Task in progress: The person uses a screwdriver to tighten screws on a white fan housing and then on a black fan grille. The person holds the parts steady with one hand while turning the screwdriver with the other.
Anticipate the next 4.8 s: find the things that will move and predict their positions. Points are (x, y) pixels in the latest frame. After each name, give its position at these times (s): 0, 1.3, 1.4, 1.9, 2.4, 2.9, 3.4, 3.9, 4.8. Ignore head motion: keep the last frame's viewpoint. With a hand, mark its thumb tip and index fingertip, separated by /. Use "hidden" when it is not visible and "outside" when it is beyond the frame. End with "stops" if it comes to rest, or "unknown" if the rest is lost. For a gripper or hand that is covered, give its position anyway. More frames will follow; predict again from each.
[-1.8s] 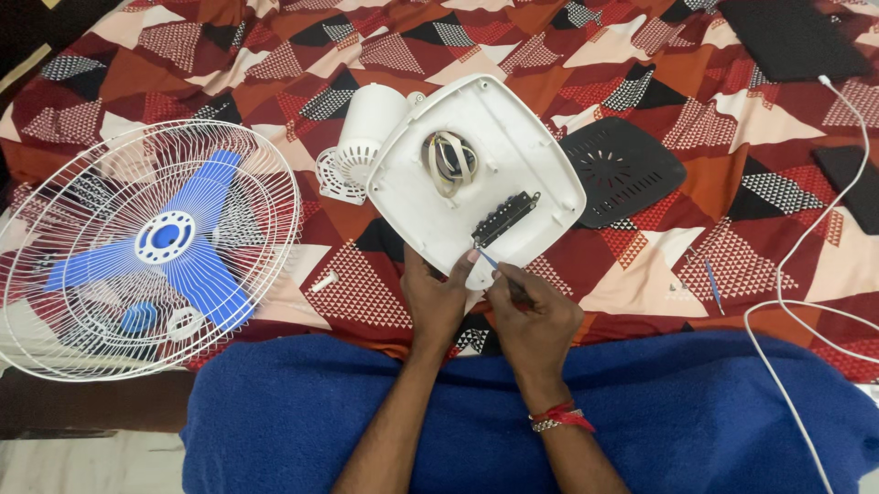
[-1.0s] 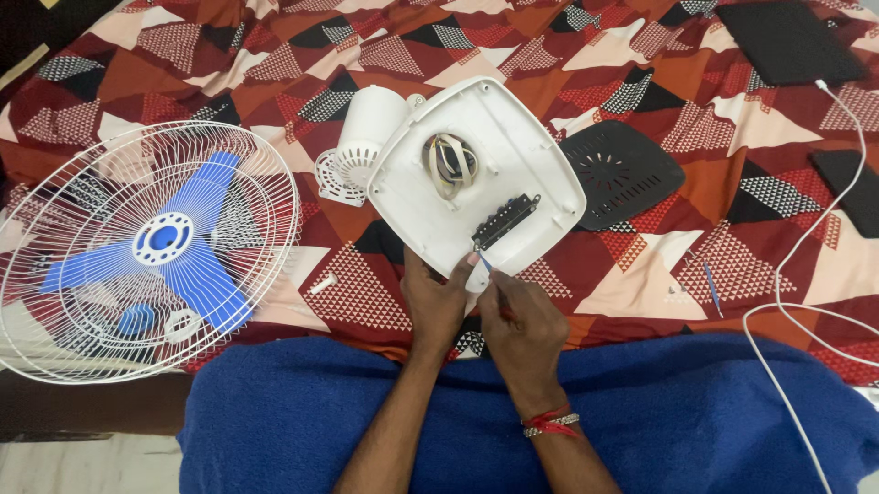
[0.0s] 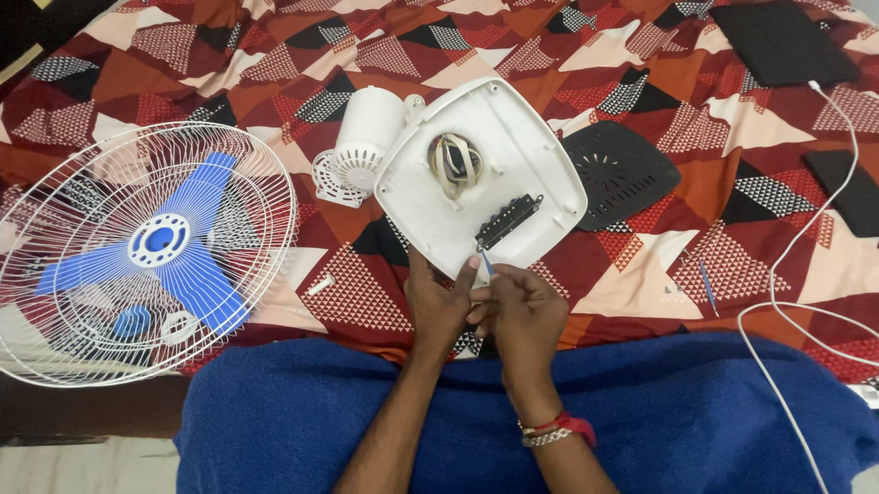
small blue screwdriver: (488, 263) (499, 267) (499, 266) (496, 262) (495, 261) (500, 270) (501, 276) (499, 274) (496, 260)
left hand: (474, 258)/(444, 235) (484, 269)/(456, 242) (488, 269)/(457, 243) (480, 273)/(458, 246) (479, 274)/(457, 244) (478, 270)/(453, 244) stops
right hand: (497, 277)/(489, 272) (488, 263)/(504, 271) (489, 265)/(506, 272) (499, 263)/(499, 275) (505, 263)/(499, 276) (496, 260)/(510, 269) (493, 279)/(510, 293) (492, 273)/(508, 288) (503, 262)/(507, 274)

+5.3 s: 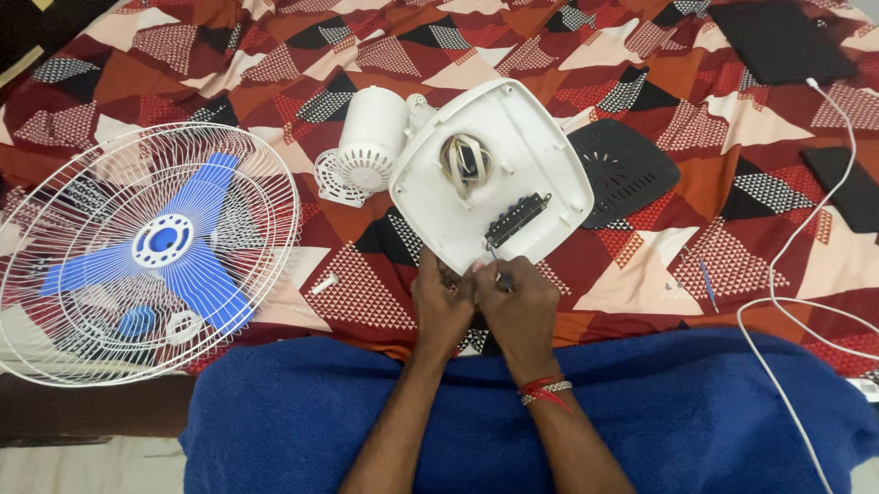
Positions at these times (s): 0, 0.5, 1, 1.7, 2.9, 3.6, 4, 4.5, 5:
right hand: (485, 262)/(501, 272) (484, 264)/(500, 272) (498, 257)/(498, 270) (490, 264)/(510, 273) (491, 262)/(502, 273) (490, 258)/(500, 275) (487, 263)/(498, 273) (501, 259)/(504, 271) (509, 259)/(510, 275)

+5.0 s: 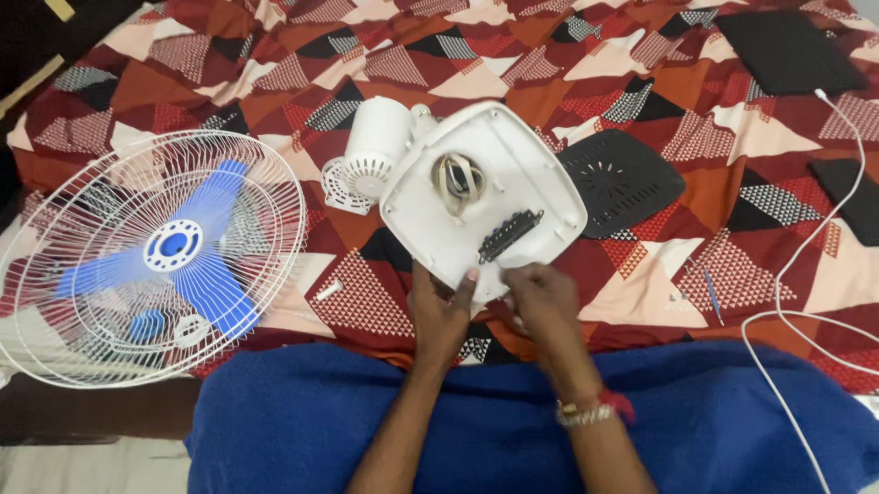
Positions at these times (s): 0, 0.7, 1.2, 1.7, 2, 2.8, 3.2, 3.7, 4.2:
white fan housing with motor: (482, 199) (449, 202) (442, 211) (445, 197) (441, 192) (383, 141) (369, 136) (368, 137) (381, 139)
black slotted fan cover: (618, 182) (618, 182) (614, 184) (676, 125) (799, 97) (444, 227) (433, 205) (442, 201) (456, 215)
small blue screwdriver: (500, 269) (621, 262) (619, 286) stops
left hand: (475, 268)/(444, 246) (438, 260)/(402, 236) (438, 270)/(405, 245) (437, 275)/(373, 228) (432, 281)/(376, 229) (381, 279)/(391, 251) (413, 272)/(373, 239) (420, 269)/(383, 236) (424, 272)/(386, 239)
right hand: (508, 270)/(509, 286) (626, 267)/(628, 263) (619, 210)/(641, 220) (681, 196)/(700, 192) (783, 200)/(790, 182) (544, 208)/(545, 186) (543, 201)/(548, 181) (544, 202)/(557, 189) (510, 177)/(542, 127)

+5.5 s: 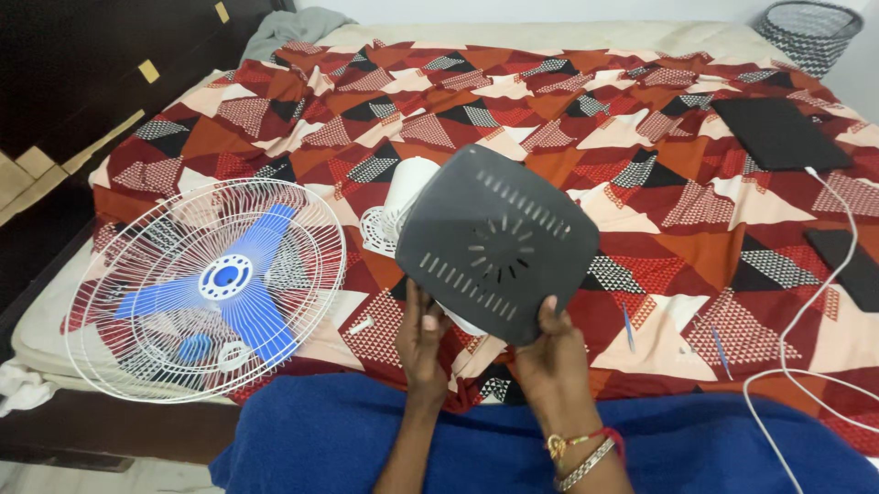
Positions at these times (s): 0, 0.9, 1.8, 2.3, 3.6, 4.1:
white fan housing with motor: (411, 189) (460, 185) (417, 188) (419, 187) (423, 227) (445, 217)
black slotted fan cover: (497, 244) (490, 277) (493, 254) (490, 254) (524, 247) (574, 266)
left hand: (427, 315)/(412, 273) (434, 298)/(426, 290) (446, 286)/(419, 264) (440, 285)/(411, 268) (486, 291)/(453, 254) (505, 312)/(496, 293)
right hand: (552, 295)/(537, 279) (550, 273)/(569, 253) (564, 241)/(573, 228) (557, 238)/(567, 228) (621, 258)/(583, 263) (635, 319)/(616, 299)

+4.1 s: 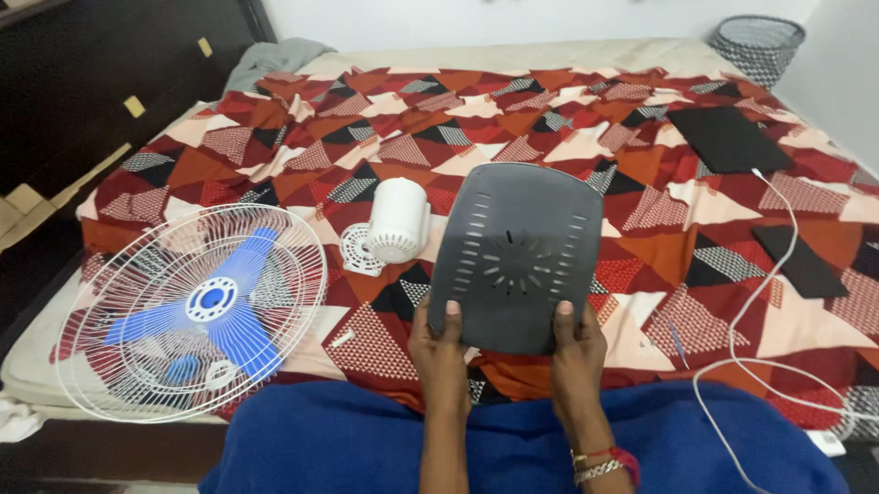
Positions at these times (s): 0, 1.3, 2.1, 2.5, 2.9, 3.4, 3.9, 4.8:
white fan housing with motor: (400, 220) hidden (368, 231) (391, 214) (399, 211) (388, 209) (390, 210) (362, 234)
black slotted fan cover: (515, 258) (441, 257) (456, 251) (483, 249) (489, 239) (480, 227) (479, 219) (451, 226)
small silver screw: hidden hidden hidden (533, 295) (529, 293) (558, 289) (545, 305) (539, 291)
left hand: (454, 301)/(449, 285) (435, 317)/(440, 310) (447, 312)/(446, 301) (462, 308)/(451, 300) (504, 302)/(459, 285) (505, 299)/(484, 288) (506, 299)/(485, 285) (506, 307)/(489, 290)
right hand: (568, 301)/(555, 285) (658, 335)/(648, 323) (600, 285)/(596, 268) (535, 300)/(536, 288) (532, 303)/(535, 292) (568, 301)/(569, 283) (552, 314)/(551, 301) (547, 300)/(554, 290)

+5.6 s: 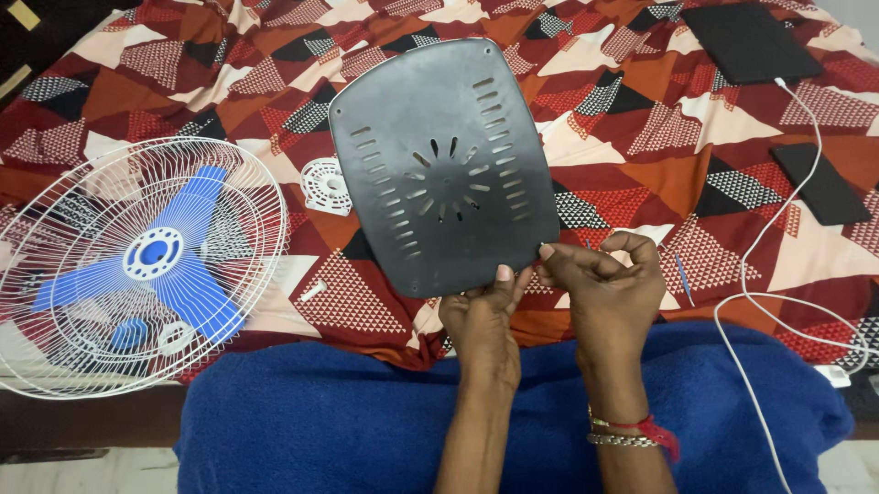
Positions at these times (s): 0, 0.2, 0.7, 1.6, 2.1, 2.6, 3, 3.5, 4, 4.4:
white fan housing with motor: (330, 178) (338, 162) (345, 153) (341, 153) (339, 149) (359, 153) (361, 154) (351, 153) stops
black slotted fan cover: (444, 169) (452, 168) (458, 169) (450, 168) (451, 167) (489, 163) (486, 156) (470, 142) (477, 138) (465, 136)
small silver screw: (541, 244) hidden hidden (546, 250) (540, 251) (549, 263) (539, 258) (553, 237) (567, 215) (561, 209)
small silver screw: hidden hidden hidden (648, 284) (604, 255) (539, 213) (529, 216) (542, 215) (439, 270) (438, 263)
left hand: (507, 269)/(491, 253) (511, 269)/(491, 248) (509, 263)/(496, 245) (495, 257)/(494, 248) (493, 260)/(458, 245) (502, 264)/(465, 240) (382, 246)/(393, 220) (411, 242)/(431, 232) (421, 246)/(437, 236) (416, 246)/(430, 240)
right hand: (556, 249)/(602, 238) (555, 252)/(591, 244) (550, 253)/(561, 225) (667, 278)/(667, 264) (639, 258)/(648, 249) (537, 225)/(548, 211) (534, 224)/(544, 215) (540, 230)/(562, 225) (449, 269)/(484, 246) (437, 267)/(488, 249)

